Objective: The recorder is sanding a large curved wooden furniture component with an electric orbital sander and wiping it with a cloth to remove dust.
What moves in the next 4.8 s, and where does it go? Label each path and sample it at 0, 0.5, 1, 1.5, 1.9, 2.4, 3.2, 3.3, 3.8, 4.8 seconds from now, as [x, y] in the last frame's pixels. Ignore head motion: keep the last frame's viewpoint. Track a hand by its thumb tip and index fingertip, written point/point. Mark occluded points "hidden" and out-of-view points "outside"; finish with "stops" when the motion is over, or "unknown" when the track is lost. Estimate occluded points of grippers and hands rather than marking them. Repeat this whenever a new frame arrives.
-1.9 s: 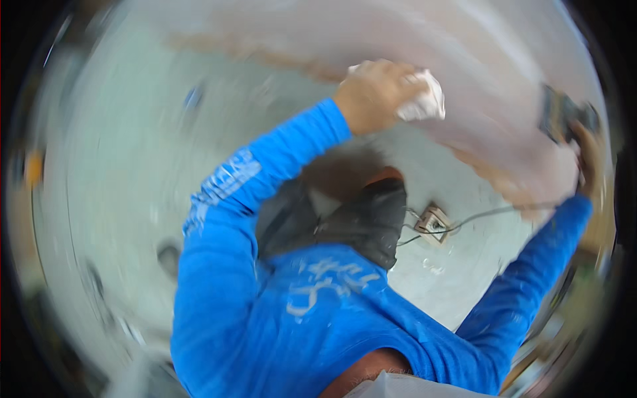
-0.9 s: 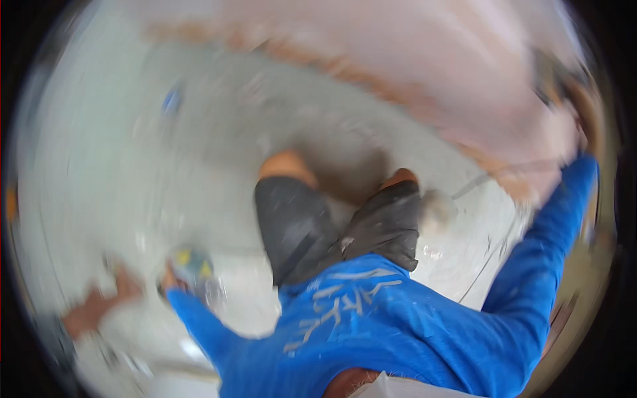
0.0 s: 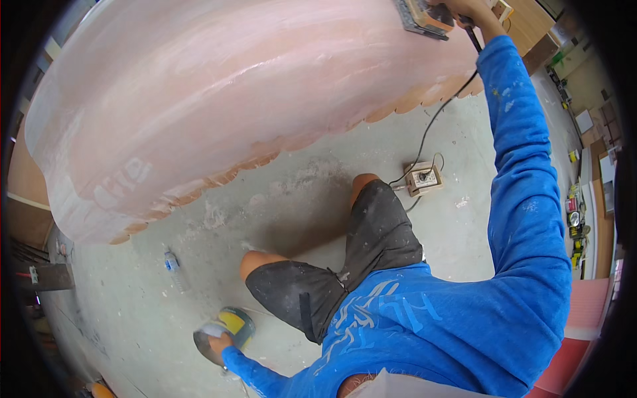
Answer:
black and orange electric sander: [425, 17] [430, 14] [435, 11] [441, 7] outside outside [454, 9] [460, 13] [246, 17] [317, 11]
white wiping cloth: hidden hidden hidden hidden hidden hidden [387, 18] [365, 20] [119, 73] [164, 57]
green and yellow paint can: [224, 334] [194, 330] [198, 333] [201, 287] stops
left hand: [221, 335]/[206, 334] [218, 336]/[208, 329] [204, 312]/[193, 308] [206, 281]/[205, 274] [208, 260]/[207, 260] [190, 257]/[196, 265] [398, 34]/[405, 11] [365, 37]/[370, 9] [133, 65]/[119, 58] [173, 71]/[171, 38]

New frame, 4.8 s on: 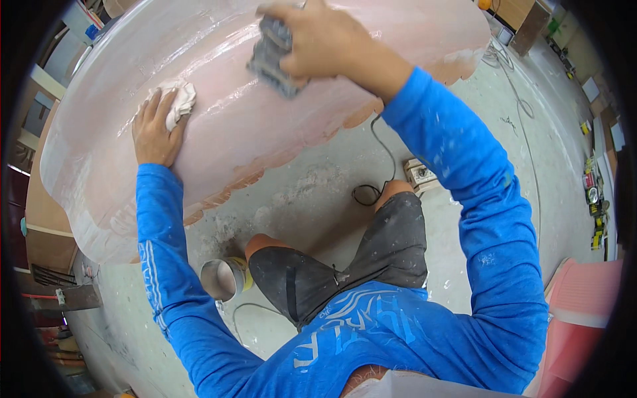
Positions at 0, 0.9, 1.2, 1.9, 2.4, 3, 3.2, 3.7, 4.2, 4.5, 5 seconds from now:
black and orange electric sander: [276, 56] [345, 13] [312, 14] [361, 5] outside [242, 71] [220, 92] [282, 46] [335, 55] [315, 70] [327, 73]
white wiping cloth: [175, 102] [176, 99] [180, 94] [173, 99] [337, 31] [123, 122] [124, 131] [120, 125] [124, 124] [122, 125] [121, 132]
left hand: [184, 112]/[177, 87] [179, 110]/[169, 88] [182, 108]/[172, 85] [179, 105]/[166, 87] [347, 35]/[333, 23] [131, 119]/[122, 111] [127, 128]/[118, 119] [130, 116]/[121, 110] [131, 119]/[124, 111] [129, 118]/[122, 111] [127, 126]/[123, 117]
right hand: [302, 49]/[280, 7] [377, 2]/outside outside outside outside [214, 53]/[198, 32] [197, 69]/[184, 51] [272, 24]/outside [358, 54]/[373, 11] [330, 74]/[348, 32] [340, 84]/[349, 42]

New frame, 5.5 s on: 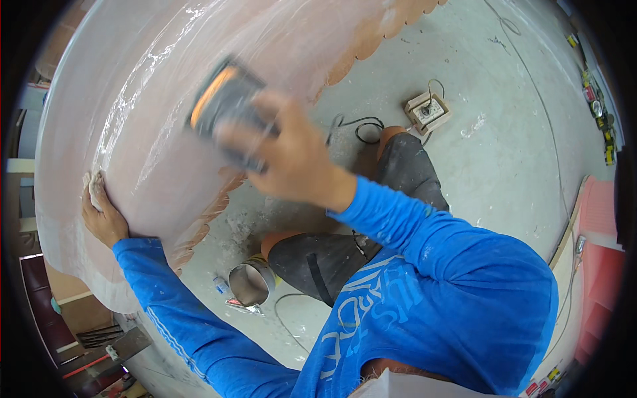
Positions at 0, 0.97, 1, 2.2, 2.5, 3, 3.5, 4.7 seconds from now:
black and orange electric sander: [233, 111] [324, 92] [326, 84] outside outside outside [277, 19] [229, 39]
white wiping cloth: [93, 189] [92, 199] [91, 199] [96, 202] [97, 190] stops
left hand: [97, 183]/[92, 176] [93, 194]/[92, 184] [93, 196]/[92, 185] [96, 197]/[90, 192] [97, 184]/[90, 178] [102, 184]/[91, 180] [98, 182]/[89, 177] [100, 178]/[88, 176]
right hand: [252, 143]/[234, 112] [320, 125]/[345, 100] [326, 113]/[355, 88] outside outside [313, 9]/outside [302, 31]/outside [230, 6]/outside

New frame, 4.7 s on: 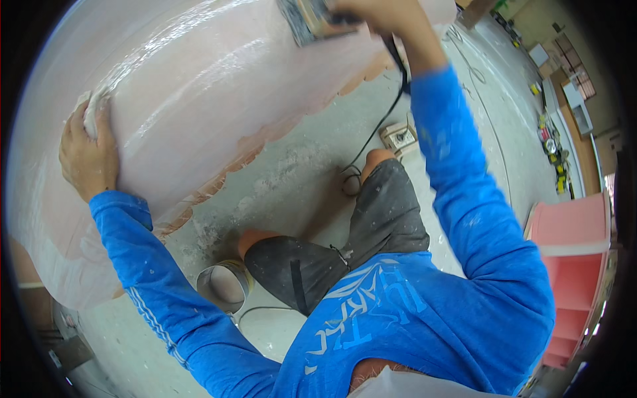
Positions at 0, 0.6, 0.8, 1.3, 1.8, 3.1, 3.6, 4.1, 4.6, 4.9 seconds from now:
black and orange electric sander: [315, 18] [311, 114] [300, 107] [281, 71] [345, 53] [256, 158] [208, 155] [186, 133] [257, 120] [238, 24]
white wiping cloth: [93, 111] [96, 106] [100, 109] [88, 116] [230, 163] [275, 231] [275, 231] [268, 233] [269, 234] [258, 238]
left hand: [104, 99]/[87, 96] [106, 99]/[91, 92] [108, 102]/[91, 96] [103, 106]/[82, 106] [241, 173]/[245, 151] [275, 236]/[259, 227] [273, 236]/[259, 230] [269, 236]/[255, 231] [271, 237]/[260, 227] [262, 238]/[253, 232]
right hand: outside [311, 141]/[337, 126] [301, 135]/[332, 110] [294, 90]/[301, 35] [342, 63]/[382, 28] [265, 179]/[262, 175] [225, 174]/[209, 159] [206, 116]/[180, 51] [275, 143]/[273, 118] outside

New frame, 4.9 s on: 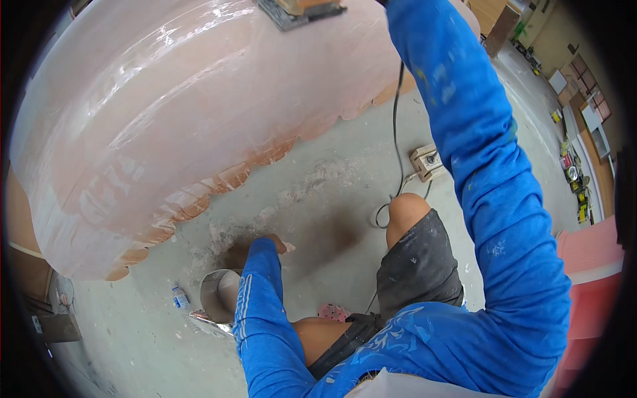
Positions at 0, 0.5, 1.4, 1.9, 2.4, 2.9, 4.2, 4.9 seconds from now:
black and orange electric sander: [301, 11] [377, 89] [447, 58] [492, 100] [511, 96] [481, 25] outside outside
white wiping cloth: [289, 247] [306, 243] [211, 67] outside [424, 13] [194, 52] [299, 207] [315, 224]
left hand: [293, 248]/[285, 241] [309, 247]/[295, 240] [228, 60]/[209, 48] outside [434, 17]/[418, 1] [214, 45]/[201, 39] [279, 203]/[280, 184] [302, 215]/[314, 201]
right hand: outside [378, 117]/[398, 90] [457, 73]/[468, 35] [502, 118]/[511, 89] [519, 110]/[532, 88] [492, 36]/[505, 13] outside outside

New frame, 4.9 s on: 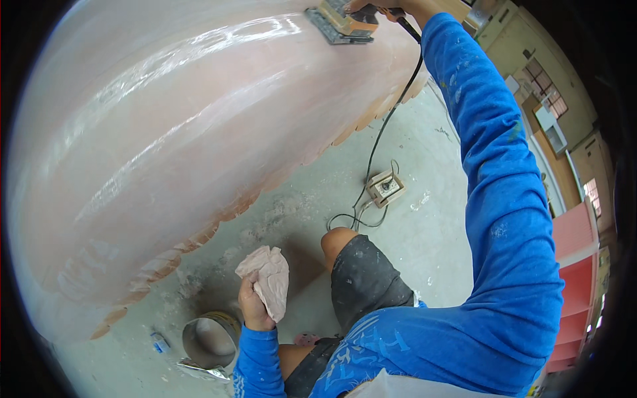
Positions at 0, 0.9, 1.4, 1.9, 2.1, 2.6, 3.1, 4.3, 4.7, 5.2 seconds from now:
black and orange electric sander: [343, 21] [365, 25] [249, 37] [365, 29] [356, 28] [260, 38] [376, 41] [345, 43] [265, 65] [377, 54]
white wiping cloth: [268, 278] [277, 281] [274, 280] [272, 279] [266, 283] [281, 261] [270, 279] [260, 281] [257, 263] [252, 276]
right hand: [354, 6]/outside [370, 9]/outside [250, 17]/outside [368, 5]/outside [366, 9]/outside [265, 19]/[275, 8] [388, 19]/[397, 14] [350, 20]/outside [274, 21]/[271, 0] [386, 31]/[394, 10]

